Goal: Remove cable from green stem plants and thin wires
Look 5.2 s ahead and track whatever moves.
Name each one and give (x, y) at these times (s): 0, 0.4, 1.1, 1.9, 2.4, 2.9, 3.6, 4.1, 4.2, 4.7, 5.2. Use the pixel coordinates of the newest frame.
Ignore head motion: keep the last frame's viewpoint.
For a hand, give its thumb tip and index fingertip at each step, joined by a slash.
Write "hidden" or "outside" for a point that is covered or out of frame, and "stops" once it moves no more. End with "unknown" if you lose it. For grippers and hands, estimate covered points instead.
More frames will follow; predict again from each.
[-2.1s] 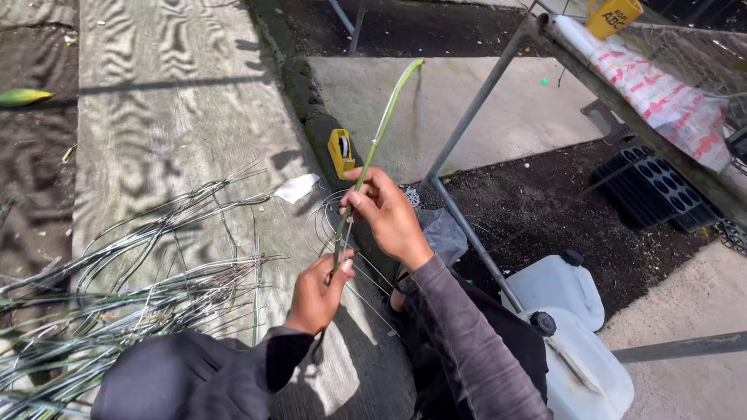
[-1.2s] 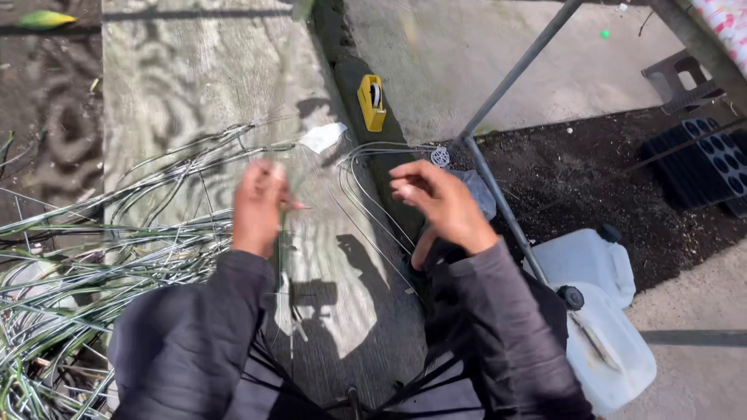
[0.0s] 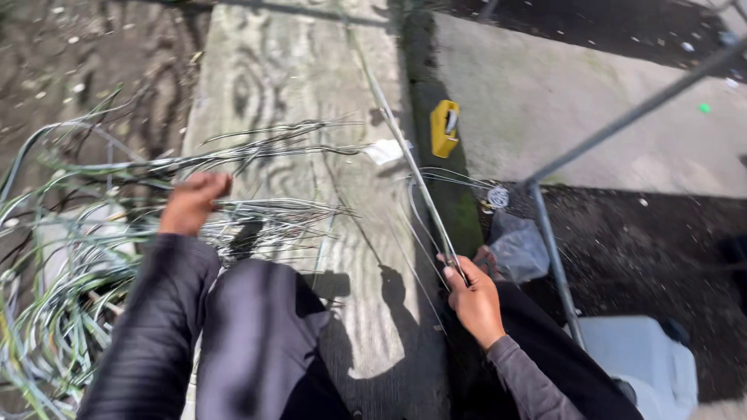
hooked green-brown stem with wire: (409, 157) (335, 153) (274, 179) (269, 171) stops
bunch of green stems and wires: hidden (149, 261) (96, 255) outside (1, 379) outside (23, 359) (90, 277) (124, 274) (92, 278) hidden
long green stem with a zigzag tip: hidden hidden hidden hidden hidden hidden outside (283, 77) (256, 145) (369, 297) (399, 188)
curved pale support wire: hidden hidden hidden hidden hidden hidden outside (287, 72) (251, 137) (373, 299) (401, 188)
left hand: (241, 177)/(234, 182) (175, 289)/(169, 295) (113, 260)/(94, 272) outside outside outside (33, 408)/(45, 395) (93, 348)/(85, 353) (118, 334)/(106, 335) (288, 128)/(296, 106) (396, 194)/(412, 182)
right hand: (447, 272)/(438, 260) (415, 233)/(404, 212) (336, 248)/(334, 235) (326, 285)/(313, 280) (300, 255)/(293, 244) (198, 297)/(190, 249) (222, 97)/(205, 131) (344, 242)/(358, 254) (351, 254)/(347, 252) (426, 297)/(416, 294) (436, 232)/(430, 220)

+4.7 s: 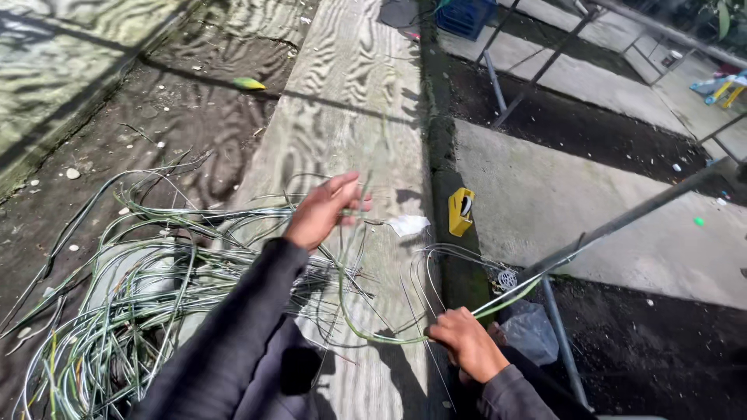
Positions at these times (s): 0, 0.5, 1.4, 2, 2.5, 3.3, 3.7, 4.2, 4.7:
long green stem with a zigzag tip: (391, 339) (431, 242) (433, 311) (449, 307) (452, 307) (453, 300) (426, 296) (430, 293) (440, 301)
curved pale support wire: (394, 342) (433, 243) (435, 310) (452, 302) (456, 300) (457, 303) (432, 295) (431, 295) (439, 295)
left hand: (354, 187)/(357, 173) (428, 247)/(441, 239) (437, 322)/(436, 315) (445, 314)/(455, 286) (449, 315)/(457, 285) (449, 309)/(450, 295) (455, 309)/(451, 287) (456, 289)/(445, 301) (455, 261)/(468, 260)
right hand: (442, 345)/(433, 342) (456, 285)/(451, 274) (437, 291)/(439, 287) (459, 289)/(464, 272) (469, 285)/(471, 268) (468, 287)/(463, 286) (469, 297)/(472, 286) (491, 291)/(499, 292) (460, 380)/(460, 379)

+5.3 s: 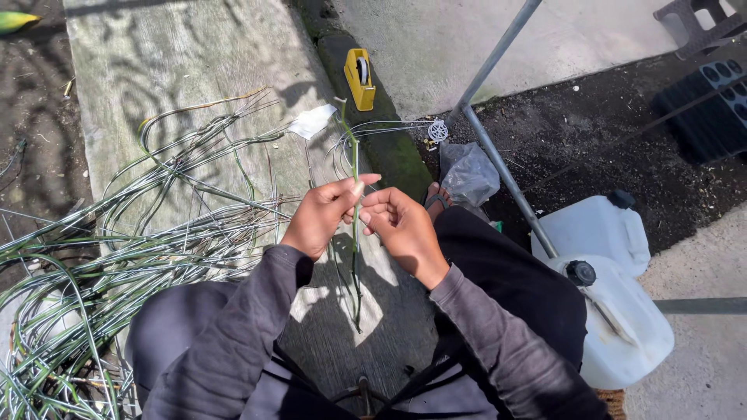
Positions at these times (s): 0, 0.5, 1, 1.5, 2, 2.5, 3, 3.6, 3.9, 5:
long green stem with a zigzag tip: (356, 216) (367, 218) (372, 208) (375, 225) (363, 199) (371, 189) (375, 172) (313, 146) (305, 134) (365, 186)
curved pale support wire: (355, 216) (366, 220) (371, 210) (374, 228) (364, 203) (369, 195) (370, 176) (311, 150) (305, 137) (363, 184)
left hand: (372, 188)/(380, 175) (360, 198)/(361, 191) (372, 204)/(366, 202) (378, 212)/(379, 209) (360, 191)/(362, 192) (370, 177)/(367, 182) (362, 161)/(361, 164) (283, 122)/(283, 126) (268, 109)/(271, 114) (373, 204)/(379, 185)
right hand: (362, 215)/(364, 203) (368, 217)/(371, 208) (374, 216)/(378, 214) (373, 230)/(379, 229) (369, 208)/(376, 207) (376, 201)/(374, 209) (378, 198)/(380, 201) (409, 218)/(413, 217) (417, 257)/(419, 253) (376, 223)/(379, 219)

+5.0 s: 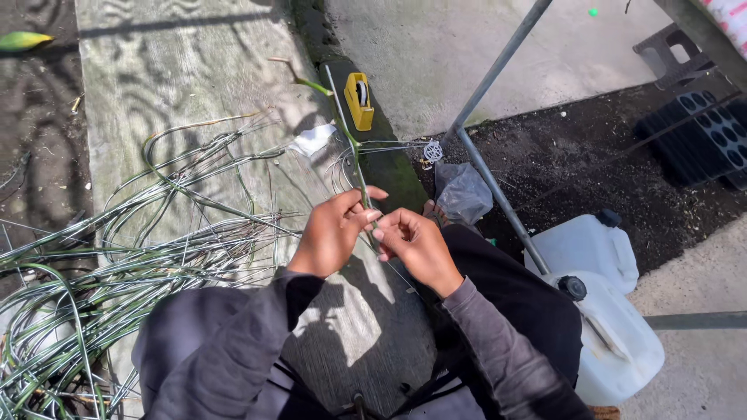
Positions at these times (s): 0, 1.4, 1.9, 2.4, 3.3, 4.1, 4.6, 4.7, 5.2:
long green stem with a zigzag tip: (365, 198) (373, 235) (366, 226) (342, 206) (371, 225) (359, 241) (354, 254) (353, 253) (349, 250)
curved pale support wire: (363, 196) (378, 234) (370, 226) (344, 206) (375, 225) (363, 233) (361, 244) (361, 243) (355, 246)
left hand: (373, 214)/(379, 197) (379, 241)/(378, 244) (359, 240)/(354, 239) (329, 219)/(327, 221) (361, 239)/(356, 233) (347, 244)/(350, 216) (356, 242)/(348, 226) (354, 242)/(346, 230) (348, 234)/(338, 233)
right hand: (375, 233)/(378, 230) (371, 240)/(366, 257) (366, 236)/(363, 235) outside (368, 242)/(368, 237) (359, 247)/(354, 243) (360, 249)/(361, 250) (360, 249)/(365, 252) (363, 248)/(367, 258)

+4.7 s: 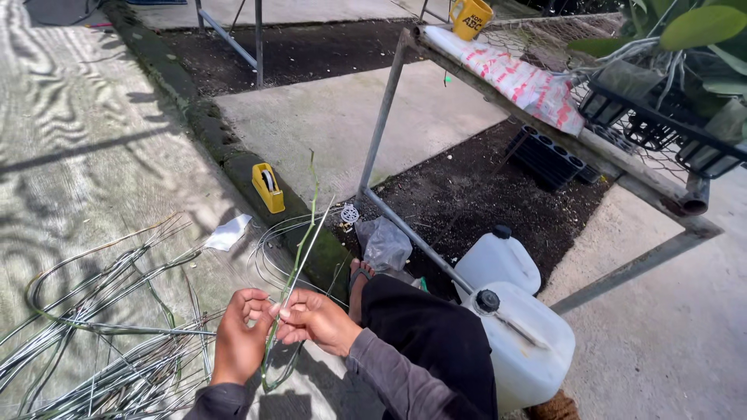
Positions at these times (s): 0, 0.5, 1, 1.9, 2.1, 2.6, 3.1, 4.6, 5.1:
long green stem with a zigzag tip: (274, 321) (270, 320) (275, 297) (248, 267) (257, 267) (291, 231) (283, 283) (304, 280) (303, 266)
curved pale support wire: (280, 309) (274, 314) (277, 295) (260, 277) (271, 270) (292, 225) (286, 279) (312, 281) (308, 269)
left hand: (274, 311)/(263, 302) (268, 306)/(258, 307) (267, 306)/(253, 311) (254, 275)/(247, 261) (270, 253)/(262, 239) (298, 206)/(290, 187) (280, 297)/(280, 281) (279, 301)/(276, 298) (284, 284)/(289, 283)
right hand: (280, 315)/(286, 317) (280, 312)/(286, 320) (277, 313)/(283, 316) (344, 310)/(339, 310) (337, 308)/(329, 300) (281, 295)/(288, 287) (279, 304)/(283, 306) (288, 301)/(291, 293) (297, 300)/(296, 297)

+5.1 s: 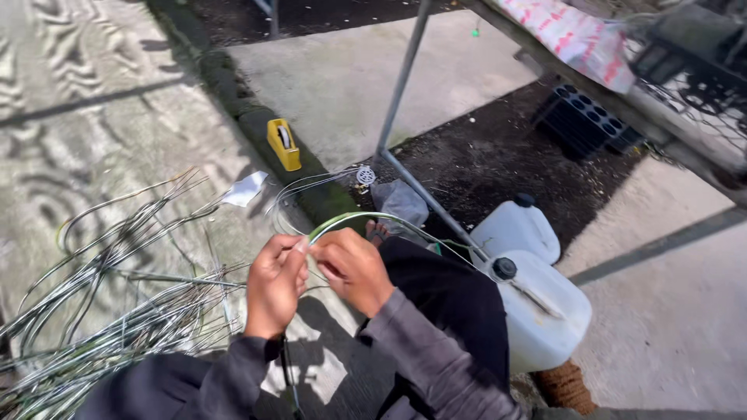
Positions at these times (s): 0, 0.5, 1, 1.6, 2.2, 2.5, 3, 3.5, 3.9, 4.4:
long green stem with a zigzag tip: (321, 229) (320, 230) (317, 234) (311, 233) (308, 230) (303, 237) (318, 242) (288, 243) (288, 235) (267, 222)
curved pale support wire: (326, 232) (324, 233) (321, 236) (316, 235) (312, 232) (307, 239) (322, 243) (293, 243) (293, 235) (282, 216)
left hand: (302, 246)/(307, 245) (303, 248)/(310, 244) (304, 250)/(305, 261) (299, 251)/(302, 262) (294, 250)/(296, 258) (286, 249)/(295, 251) (310, 253)/(301, 245) (301, 249)/(294, 260) (296, 244)/(283, 266) (275, 218)/(297, 231)
right hand: (314, 263)/(314, 260) (320, 246)/(319, 245) (314, 261)/(316, 267) (306, 263)/(307, 259) (307, 257)/(306, 254) (312, 255)/(305, 246) (318, 255)/(310, 245) (313, 263)/(312, 256) (317, 258)/(315, 263) (343, 264)/(344, 264)

